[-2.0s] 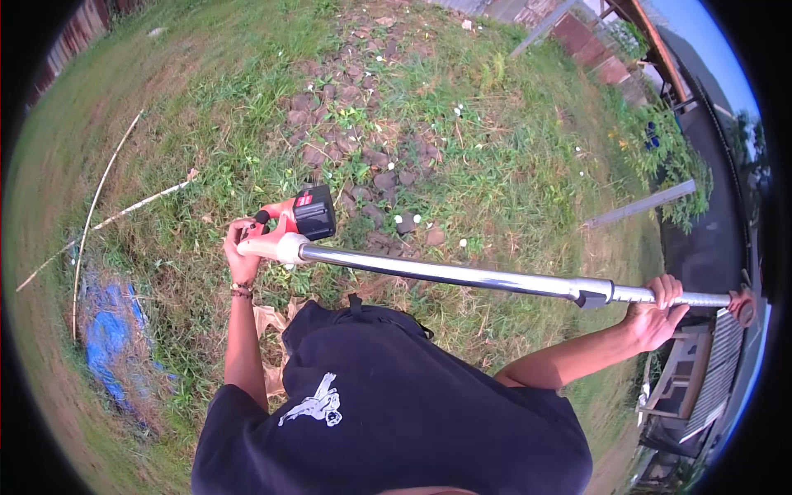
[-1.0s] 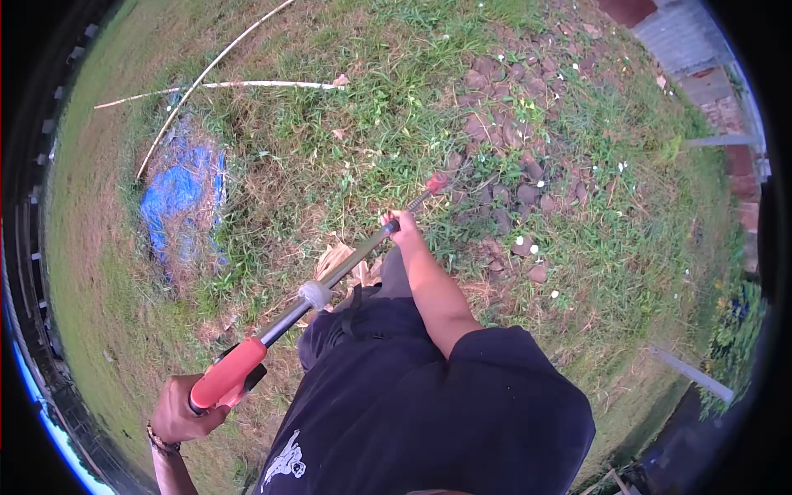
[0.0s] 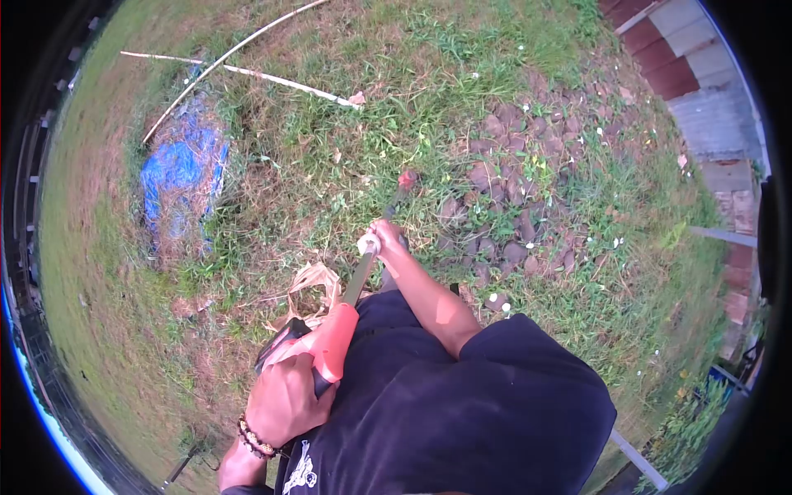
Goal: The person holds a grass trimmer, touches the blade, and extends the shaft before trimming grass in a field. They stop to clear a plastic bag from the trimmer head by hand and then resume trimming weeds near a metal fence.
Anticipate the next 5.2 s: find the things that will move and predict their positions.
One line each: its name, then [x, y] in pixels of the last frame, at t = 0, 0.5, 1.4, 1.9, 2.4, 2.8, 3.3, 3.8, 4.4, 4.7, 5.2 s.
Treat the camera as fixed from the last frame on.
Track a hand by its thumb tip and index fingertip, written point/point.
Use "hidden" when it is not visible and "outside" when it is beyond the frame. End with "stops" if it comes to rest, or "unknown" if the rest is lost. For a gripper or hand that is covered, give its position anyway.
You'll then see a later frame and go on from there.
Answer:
red and silver cordless grass trimmer: [363, 269] [364, 236] [400, 228] [400, 237] [391, 271] [392, 230] [400, 203] [381, 189] [376, 173] [338, 153] [309, 142]
left hand: [332, 385]/[311, 369] [356, 342]/[342, 329] [378, 329]/[365, 314] [375, 357]/[359, 335] [352, 362]/[347, 332] [372, 336]/[356, 319] [392, 275]/[376, 264] [334, 254]/[343, 244] [321, 211]/[326, 196] [264, 202]/[269, 190] [246, 207]/[250, 194]
right hand: [374, 220]/[376, 222] [362, 188]/[361, 192] [402, 188]/[402, 191] [405, 193]/[405, 196] [403, 233]/[405, 237] [397, 186]/[396, 191] [402, 167]/[403, 168] [404, 166]/[409, 168] [397, 155]/[397, 158] [371, 132]/[375, 134] [342, 110]/[349, 113]

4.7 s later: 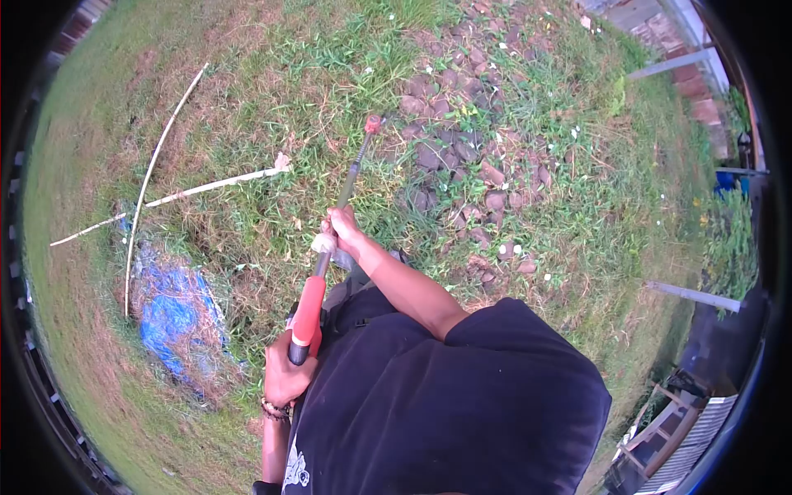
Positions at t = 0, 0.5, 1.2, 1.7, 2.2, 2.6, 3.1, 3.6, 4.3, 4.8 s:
red and silver cordless grass trimmer: [322, 260] [291, 267] [311, 274] [292, 243] [320, 218] [317, 194] [353, 172] [373, 149] [378, 114] [362, 83]
left hand: [308, 357]/[302, 343] [294, 366]/[286, 352] [283, 358]/[279, 343] [311, 332]/[288, 314] [315, 304]/[299, 281] [341, 273]/[317, 253] [354, 234]/[340, 213] [404, 200]/[380, 183] [410, 152]/[388, 138] [348, 75]/[342, 69]
right hand: [328, 209]/[333, 208] [291, 208]/[298, 205] [324, 221]/[323, 224] [285, 201]/[285, 205] [318, 183]/[320, 185] [304, 163]/[308, 166] [346, 148]/[348, 151] [351, 132]/[353, 134] [356, 100]/[358, 104] [357, 86]/[356, 89]

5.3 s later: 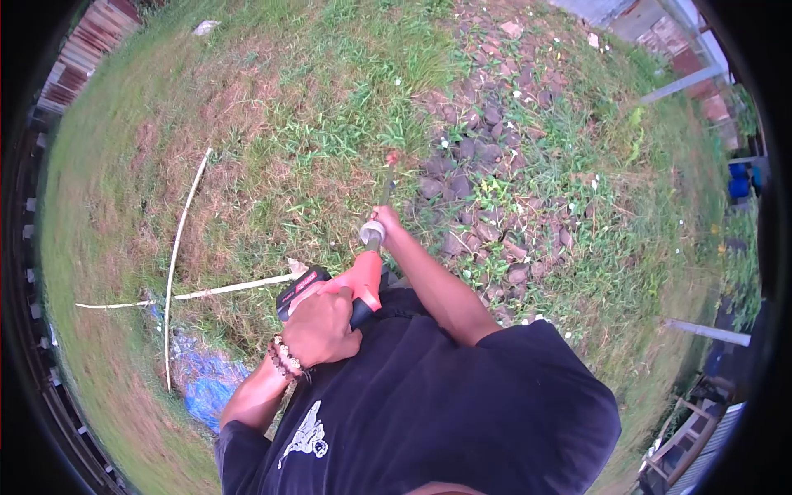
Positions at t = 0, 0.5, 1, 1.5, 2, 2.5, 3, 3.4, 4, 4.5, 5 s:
red and silver cordless grass trimmer: [372, 244] [371, 215] [409, 221] [564, 174] [597, 169] [605, 110] [629, 138] [642, 135] [647, 153] [649, 146] [651, 153]
left hand: [350, 332]/[338, 310] [351, 315]/[339, 291] [388, 305]/[380, 280] [569, 190]/[566, 184] [615, 164]/[607, 163] [628, 107]/[618, 101] [646, 113]/[637, 113] [664, 140]/[657, 132] [673, 144]/[664, 140] stops
right hand: [373, 206]/[372, 211] [370, 172]/[369, 177] [407, 190]/[409, 192] [553, 167]/[552, 168] [584, 169]/[583, 170] [589, 114]/[590, 115] [617, 153]/[617, 153] [624, 131]/[624, 132] [627, 157]/[627, 157] [630, 145]/[630, 146] [633, 156]/[633, 156]

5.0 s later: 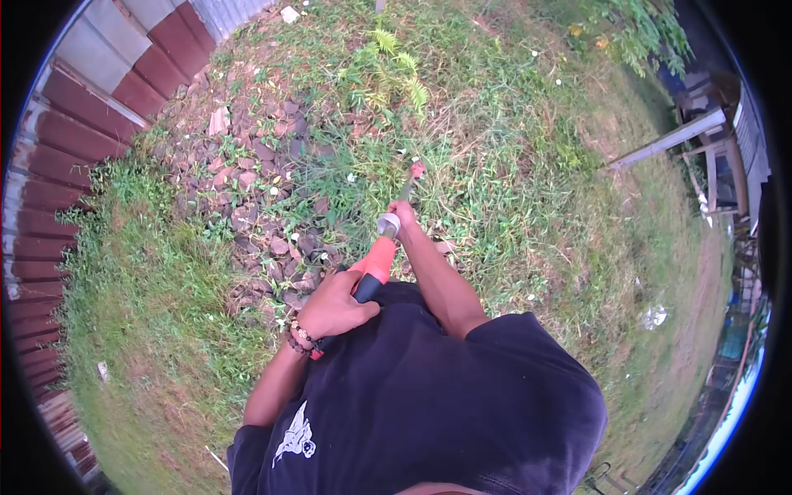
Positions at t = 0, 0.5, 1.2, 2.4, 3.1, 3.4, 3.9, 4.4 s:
red and silver cordless grass trimmer: [387, 235] [303, 260] [191, 338] [167, 368] [139, 322] [129, 312] [122, 307] [113, 324]
left hand: [374, 309]/[364, 294] [309, 365]/[299, 345] [202, 403]/[200, 383] [160, 393]/[163, 387] [125, 352]/[130, 342] [106, 323]/[113, 319] [99, 318]/[104, 315] [98, 324]/[104, 323]
right hand: [390, 201]/[389, 205] [302, 222]/[304, 224] [194, 314]/[198, 315] [177, 356]/[181, 357] [154, 311]/[157, 312] [147, 312]/[148, 311] [142, 305]/[142, 306] [126, 325]/[128, 324]

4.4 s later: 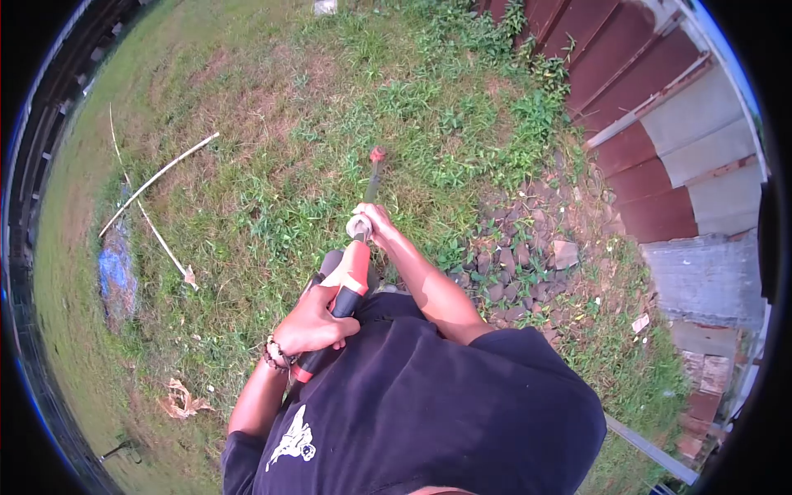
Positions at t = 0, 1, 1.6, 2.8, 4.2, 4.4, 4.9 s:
red and silver cordless grass trimmer: [359, 238] [306, 104] [308, 92] [356, 51] [391, 33] [395, 30] [435, 43]
left hand: [355, 327]/[356, 309] [258, 112]/[263, 113] [242, 82]/[245, 90] [310, 23]/[309, 34] [369, 18]/[363, 22] [375, 13]/[371, 17] outside/[397, 7]
right hand: [357, 208]/[359, 212] [322, 110]/[324, 113] [339, 109]/[335, 111] [368, 74]/[366, 77] [392, 46]/[391, 48] [397, 44]/[397, 47] [440, 73]/[437, 72]

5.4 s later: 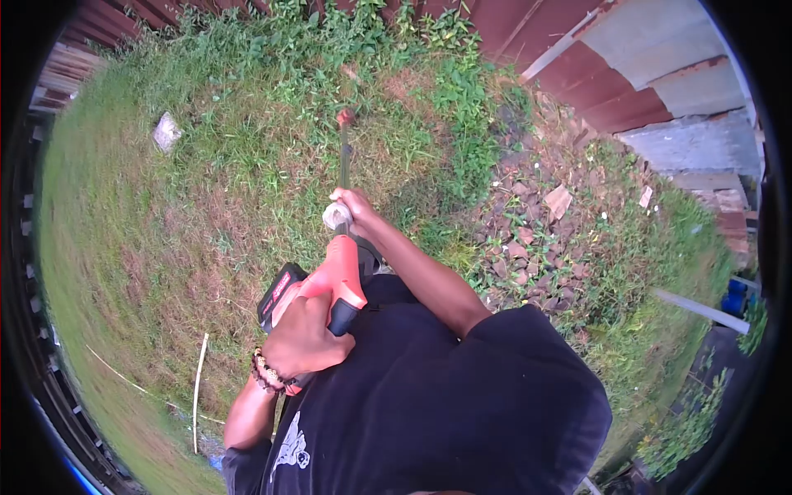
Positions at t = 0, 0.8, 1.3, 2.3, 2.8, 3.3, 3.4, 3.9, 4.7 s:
red and silver cordless grass trimmer: [340, 230] [418, 181] [447, 92] [476, 115] [463, 56] [479, 90] [476, 99] [403, 80] [341, 65]
left hand: [342, 337]/[324, 318] [351, 191]/[385, 180] [436, 119]/[419, 118] [467, 89]/[457, 95] [466, 73]/[447, 71] [471, 73]/[468, 79] [461, 81]/[459, 90] [391, 108]/[391, 99] [342, 81]/[344, 72]
right hand: [333, 195]/[338, 202] [433, 184]/[429, 184] [445, 89]/[445, 94] [475, 129]/[472, 131] [455, 54]/[456, 58] [477, 103]/[475, 104] [475, 113]/[473, 113] [401, 74]/[404, 79] [342, 59]/[342, 64]

